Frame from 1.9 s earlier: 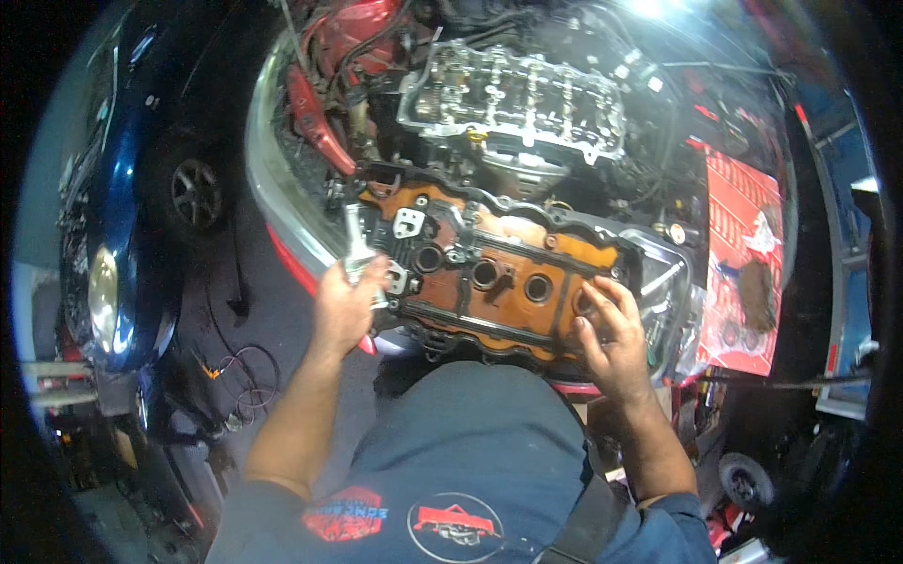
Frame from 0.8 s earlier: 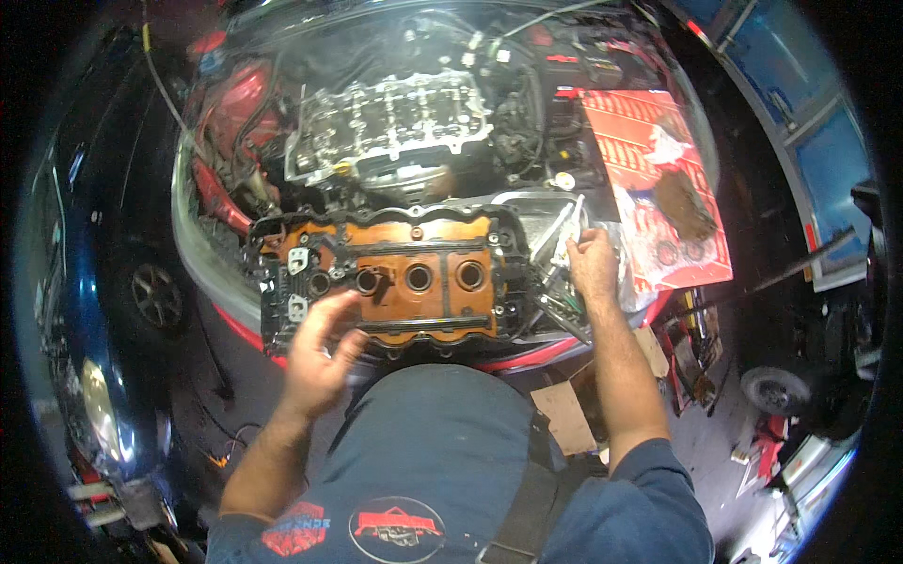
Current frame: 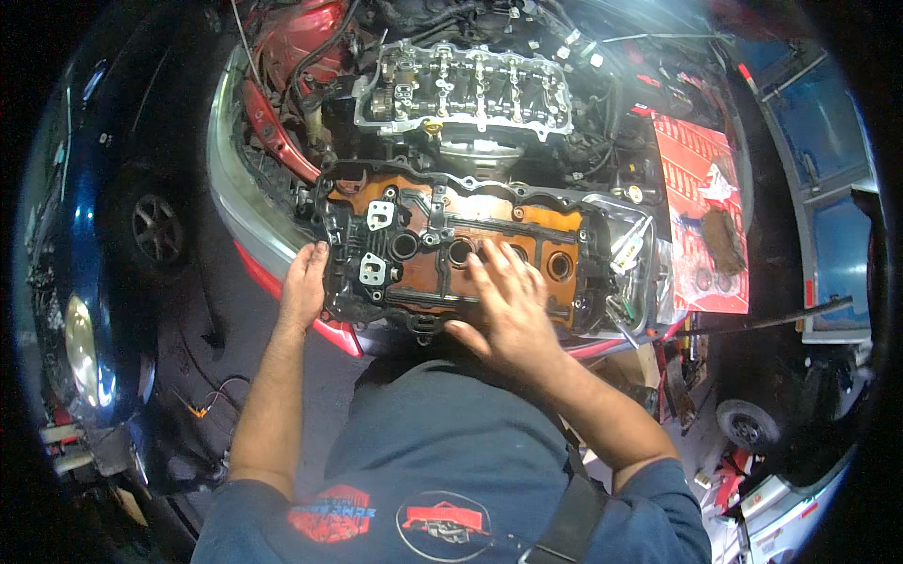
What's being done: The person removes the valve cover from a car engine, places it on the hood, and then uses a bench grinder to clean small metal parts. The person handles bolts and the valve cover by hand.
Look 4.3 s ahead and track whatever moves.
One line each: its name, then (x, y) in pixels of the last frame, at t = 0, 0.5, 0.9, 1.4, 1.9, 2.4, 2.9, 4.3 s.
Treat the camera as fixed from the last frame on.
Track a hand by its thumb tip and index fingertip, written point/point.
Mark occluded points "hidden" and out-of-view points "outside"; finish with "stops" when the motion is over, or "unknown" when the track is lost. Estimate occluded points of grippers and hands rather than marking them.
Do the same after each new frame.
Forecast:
left hand: (319, 244)/(321, 245) (338, 245)/(357, 253) (344, 249)/(359, 260) (345, 256)/(353, 269) (343, 262)/(347, 272) (340, 225)/(347, 236) (339, 171)/(351, 186) (315, 263)/(324, 250)
right hand: (454, 325)/(478, 259) (407, 296)/(450, 244) (388, 269)/(439, 224) (421, 256)/(457, 214) (407, 301)/(420, 264) (458, 346)/(473, 319) (460, 346)/(474, 320) (710, 248)/(712, 249)

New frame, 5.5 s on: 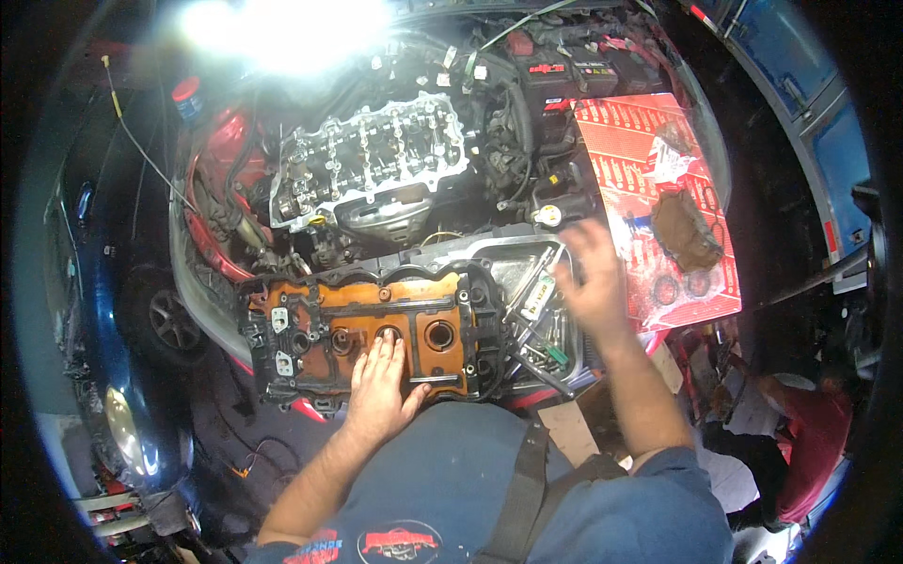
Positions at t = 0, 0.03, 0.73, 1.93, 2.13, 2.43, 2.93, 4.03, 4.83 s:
left hand: (423, 388)/(395, 340) (424, 388)/(395, 341) (425, 386)/(393, 336) (428, 387)/(398, 340) (422, 395)/(397, 351) (304, 350)/(297, 342) (312, 333)/(310, 335) (304, 348)/(305, 335) (305, 353)/(307, 340)
right hand: (543, 280)/(555, 249) (581, 264)/(596, 238) (622, 260)/(634, 232) (496, 319)/(496, 287) (497, 322)/(496, 288) (499, 320)/(499, 285) (501, 320)/(502, 285) (496, 287)/(499, 260) (423, 289)/(411, 265)

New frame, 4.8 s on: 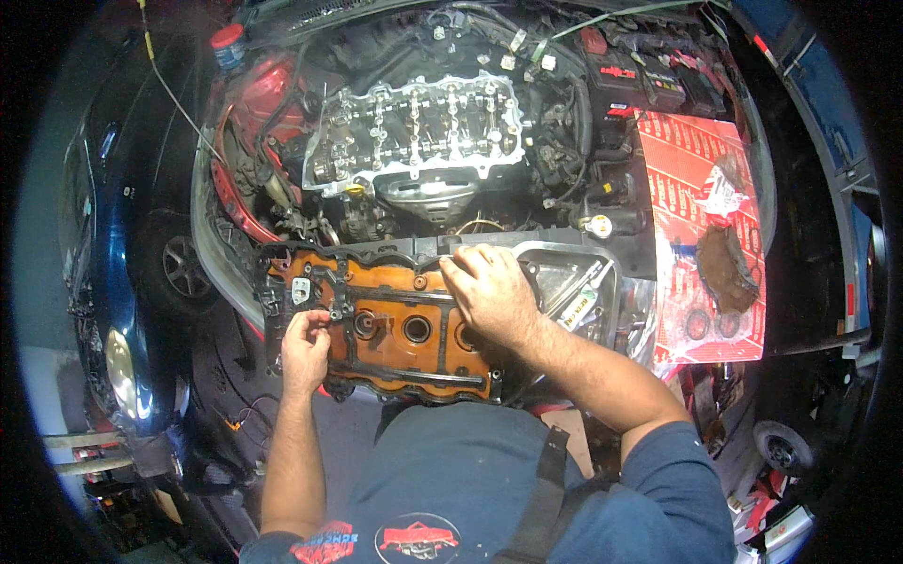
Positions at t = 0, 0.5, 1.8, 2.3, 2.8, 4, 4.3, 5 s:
left hand: (322, 332)/(325, 319) (326, 329)/(329, 315) (297, 389)/(285, 357) (300, 383)/(287, 360) (297, 376)/(286, 359) stops
right hand: (460, 287)/(451, 260) (458, 280)/(456, 253) (483, 417)/(529, 397) stops

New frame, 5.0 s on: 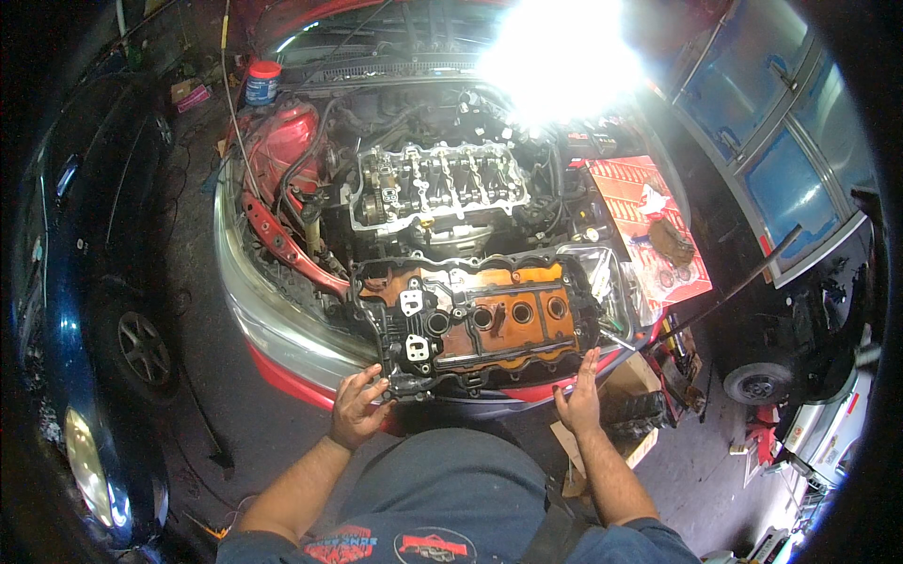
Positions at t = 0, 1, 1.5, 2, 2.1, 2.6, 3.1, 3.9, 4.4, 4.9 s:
green-handled screwdriver: (611, 319) (611, 319) (611, 319) (617, 324) (616, 316) (632, 305) (489, 362) (335, 257) stops
left hand: (391, 402)/(385, 382) (392, 399)/(383, 382) (386, 400)/(378, 381) (344, 385)/(335, 368) (322, 380)/(314, 366) (275, 421)/(272, 411) (268, 314)/(274, 309) (357, 236)/(367, 224) (377, 241)/(387, 232) (373, 244)/(383, 237)
right hand: (560, 389)/(594, 350) (561, 388)/(593, 349) (559, 390)/(592, 350) (620, 338)/(623, 326) (614, 327)/(615, 317) (638, 313)/(640, 310) (497, 378)/(489, 377) (330, 262)/(327, 257) (348, 262)/(347, 254) (341, 262)/(342, 252)

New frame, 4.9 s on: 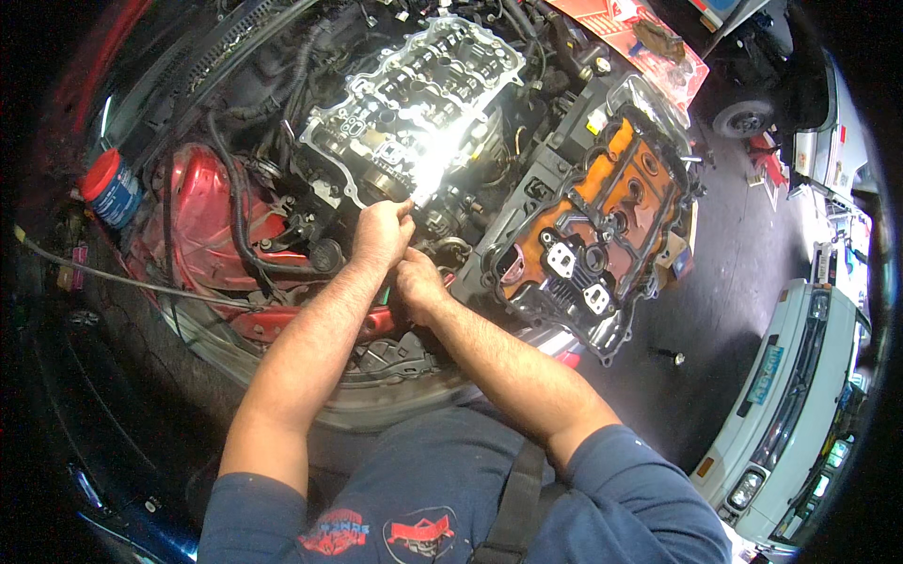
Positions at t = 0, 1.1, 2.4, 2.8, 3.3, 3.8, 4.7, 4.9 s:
green-handled screwdriver: (395, 268) (396, 262) (405, 275) (388, 260) (368, 335) (437, 303) (408, 98) (390, 81)
left hand: (410, 219)/(411, 203) (405, 217)/(406, 201) (427, 228)/(434, 213) (399, 201)/(396, 183) (320, 276)/(335, 263) (263, 268)/(257, 273) (339, 442)/(341, 443) (280, 438)/(283, 433)
right hand: (395, 268)/(380, 256) (390, 266)/(382, 256) (400, 272)/(395, 264) (390, 292)/(385, 283) (404, 361)/(395, 341) (469, 346)/(456, 325) (437, 108)/(421, 95) (422, 87)/(407, 80)

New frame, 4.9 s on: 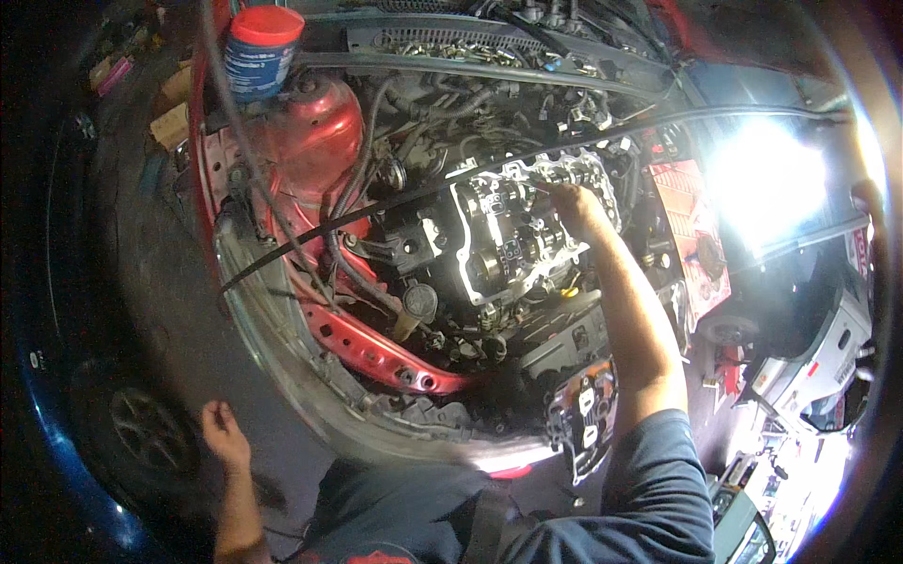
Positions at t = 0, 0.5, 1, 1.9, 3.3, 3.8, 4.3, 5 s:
green-handled screwdriver: (539, 186) (523, 180) (507, 174) (502, 169) (503, 167) (502, 164) (505, 148) (715, 438)
left hand: (225, 410)/(228, 406) (511, 266)/(511, 224) (512, 232)/(504, 182) (515, 233)/(500, 179) (517, 233)/(498, 177) (517, 233)/(498, 179) (519, 233)/(500, 180) (467, 192)/(465, 170)
right hand: (552, 206)/(544, 191) (529, 184)/(518, 176) (524, 179)/(515, 174) (523, 172)/(513, 168) (520, 169)/(512, 169) (518, 167)/(511, 168) (526, 157)/(514, 152) (709, 449)/(710, 443)

